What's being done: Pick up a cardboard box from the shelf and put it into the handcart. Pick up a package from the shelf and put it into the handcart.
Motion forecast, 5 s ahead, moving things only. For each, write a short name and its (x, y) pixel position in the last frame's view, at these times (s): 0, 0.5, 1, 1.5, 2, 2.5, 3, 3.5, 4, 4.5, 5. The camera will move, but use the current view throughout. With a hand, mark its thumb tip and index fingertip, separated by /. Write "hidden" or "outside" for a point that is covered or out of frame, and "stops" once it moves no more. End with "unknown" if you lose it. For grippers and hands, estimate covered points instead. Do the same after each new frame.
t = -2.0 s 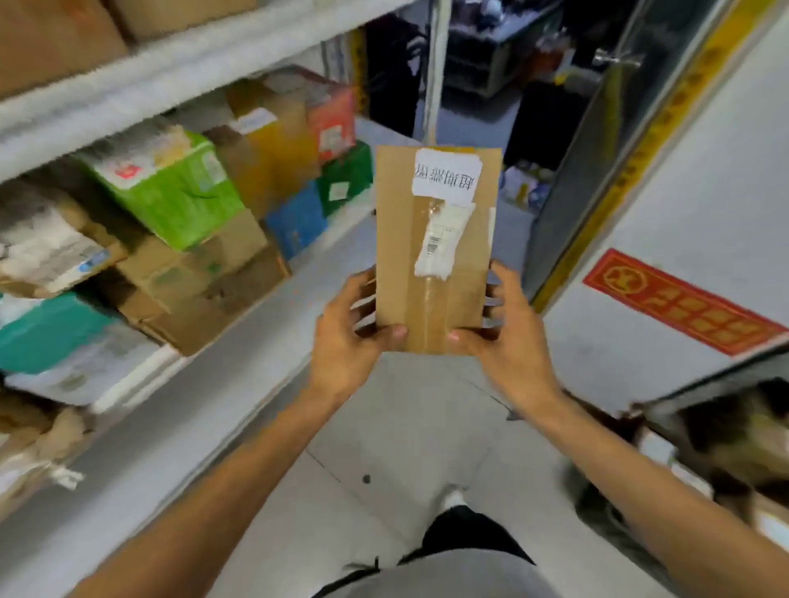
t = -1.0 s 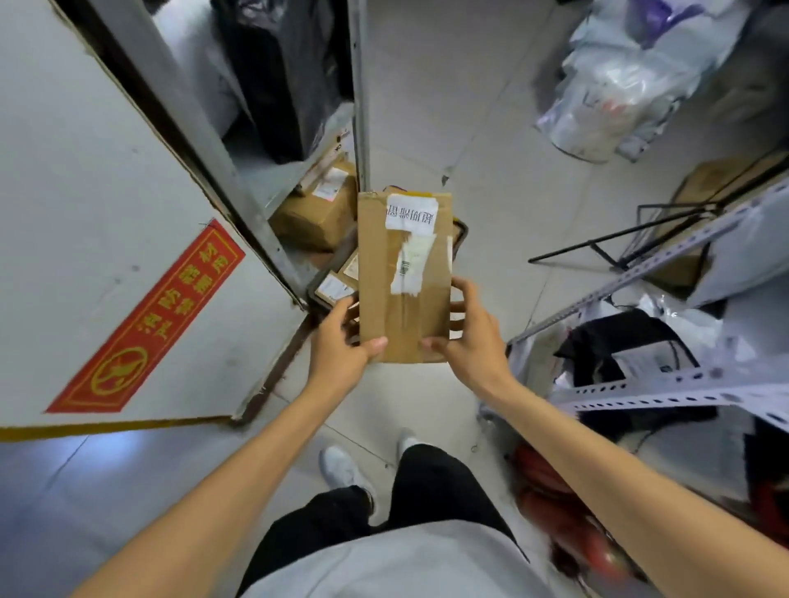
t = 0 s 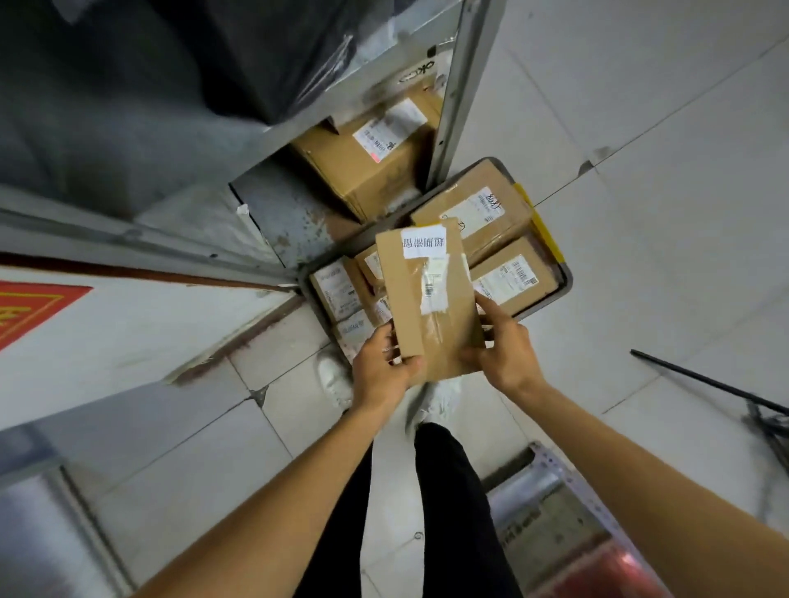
flat cardboard box with torn white label: (430, 301) (391, 283) (385, 278) (394, 292) (394, 292) (394, 292) (394, 292) (394, 292) (394, 292) hidden hidden
left hand: (421, 362)/(410, 328) (394, 326)/(383, 310) (394, 315)/(379, 302) (417, 273)/(409, 260) (665, 132)/(641, 91) unknown
right hand: (463, 349)/(470, 293) (418, 314)/(415, 277) (419, 294)/(409, 276) (435, 277)/(451, 272) outside unknown

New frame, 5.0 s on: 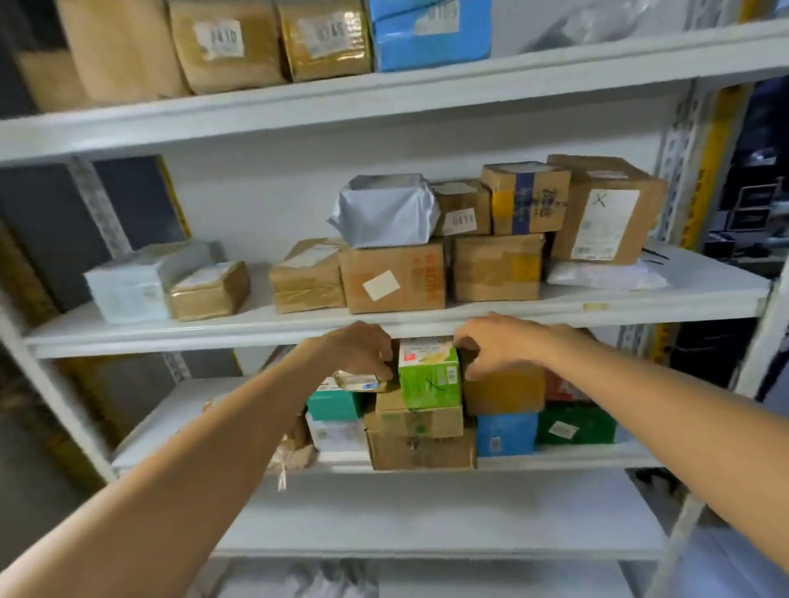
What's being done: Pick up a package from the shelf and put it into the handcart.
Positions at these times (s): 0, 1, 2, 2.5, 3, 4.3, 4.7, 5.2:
small taped cardboard box marked 80: (308, 275) (308, 275) (307, 273) (290, 283) (292, 280) (273, 244) (240, 239) (250, 232)
left hand: (392, 374)/(388, 359) (253, 331)/(249, 319) (279, 282)/(284, 268) (253, 291)/(257, 278) (248, 279)/(237, 277) (207, 266)/(205, 231) (174, 245)/(197, 248) (163, 219)/(198, 233)
right hand: (462, 377)/(452, 346) (327, 329)/(322, 304) (322, 302)/(323, 292) (282, 267)/(300, 288) (285, 280)/(315, 267) (282, 272)/(284, 242) (238, 239)/(242, 212) (222, 193)/(242, 208)

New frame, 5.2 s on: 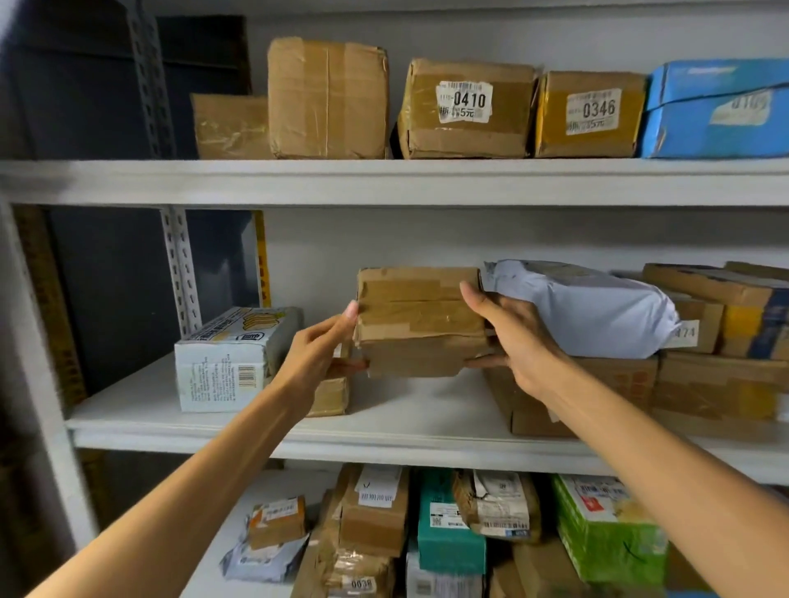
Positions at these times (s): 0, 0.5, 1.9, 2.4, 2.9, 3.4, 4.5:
small taped cardboard box marked 80: (419, 321) (414, 355) (401, 383) stops
pale gray plastic mailer package: (584, 308) (584, 308) (584, 308) (584, 308) (584, 308) (584, 308) (591, 326)
left hand: (354, 302)/(372, 319) (368, 332)/(380, 334) (390, 381)/(378, 345) (506, 371)/(485, 331) (518, 350)/(489, 326) (545, 275)/(531, 301) (599, 392)/(591, 340)
right hand: (458, 281)/(453, 298) (449, 364)/(446, 314) (458, 398)/(456, 376) (654, 399)/(665, 392) (694, 358)/(701, 351) (666, 275)/(667, 305) (637, 400)/(630, 319)

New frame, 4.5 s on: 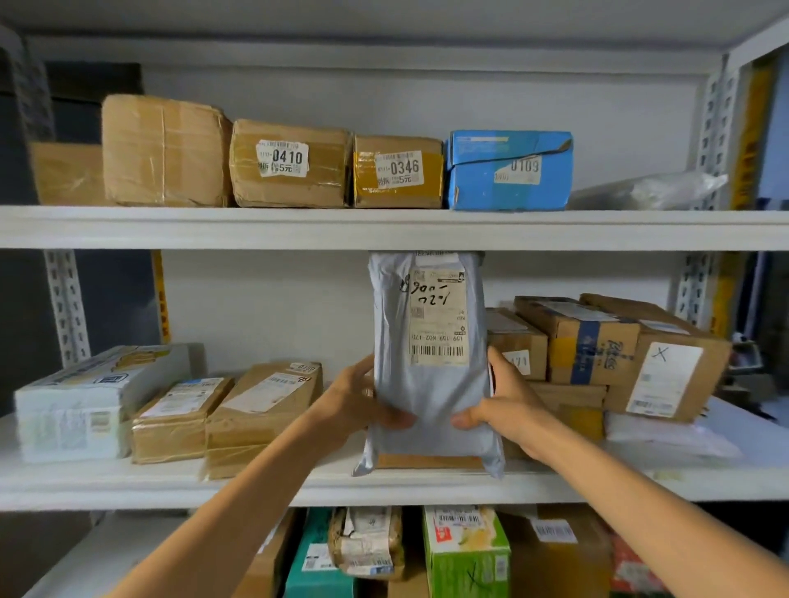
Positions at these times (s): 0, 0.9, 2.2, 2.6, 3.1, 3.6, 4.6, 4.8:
pale gray plastic mailer package: (429, 360) (552, 455) hidden hidden hidden hidden hidden hidden
left hand: (409, 425)/(412, 375) (507, 564)/(508, 488) unknown
right hand: (444, 431)/(464, 352) (571, 594)/(611, 480) unknown

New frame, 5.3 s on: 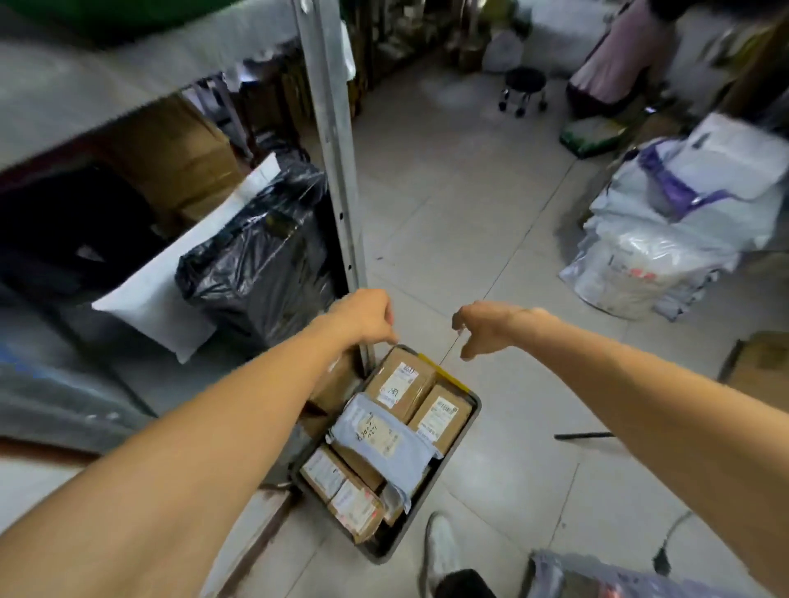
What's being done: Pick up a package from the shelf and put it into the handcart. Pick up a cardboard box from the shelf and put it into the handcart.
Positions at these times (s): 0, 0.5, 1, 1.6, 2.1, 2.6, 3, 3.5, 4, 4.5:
left hand: (399, 341)/(392, 327) (351, 372)/(343, 345) outside unknown
right hand: (462, 355)/(456, 324) (453, 401)/(459, 334) (130, 589)/(149, 491) unknown

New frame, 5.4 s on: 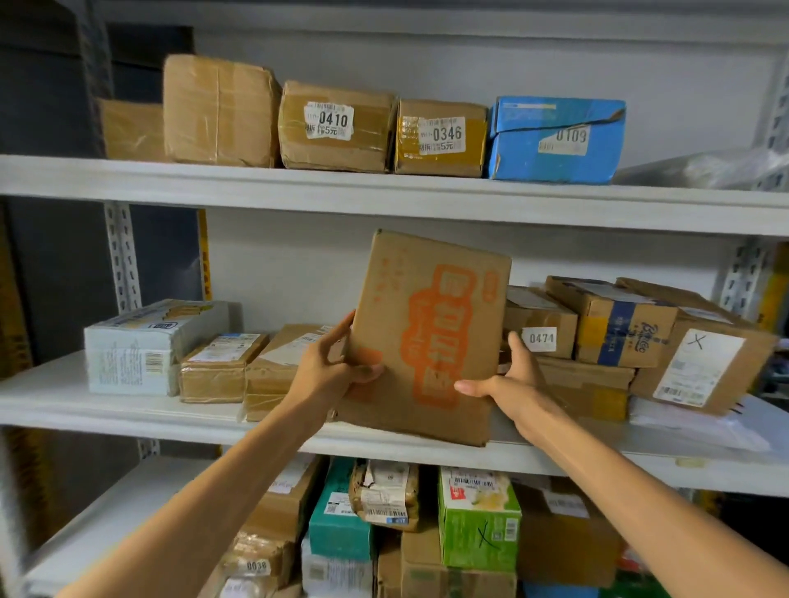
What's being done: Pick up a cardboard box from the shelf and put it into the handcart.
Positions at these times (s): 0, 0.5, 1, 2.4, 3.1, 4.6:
cardboard box with orange print: (425, 338) (414, 370) (425, 384) (452, 392) (421, 379) (420, 370)
left hand: (383, 372)/(362, 314) (369, 389)/(352, 341) (375, 443)/(339, 353) (412, 423)/(392, 322) (324, 359)/(366, 370) (353, 409)/(358, 339)
right hand: (457, 388)/(505, 332) (457, 412)/(492, 342) (466, 444)/(517, 365) (521, 432)/(520, 378) (510, 453)/(498, 338) (462, 420)/(494, 354)

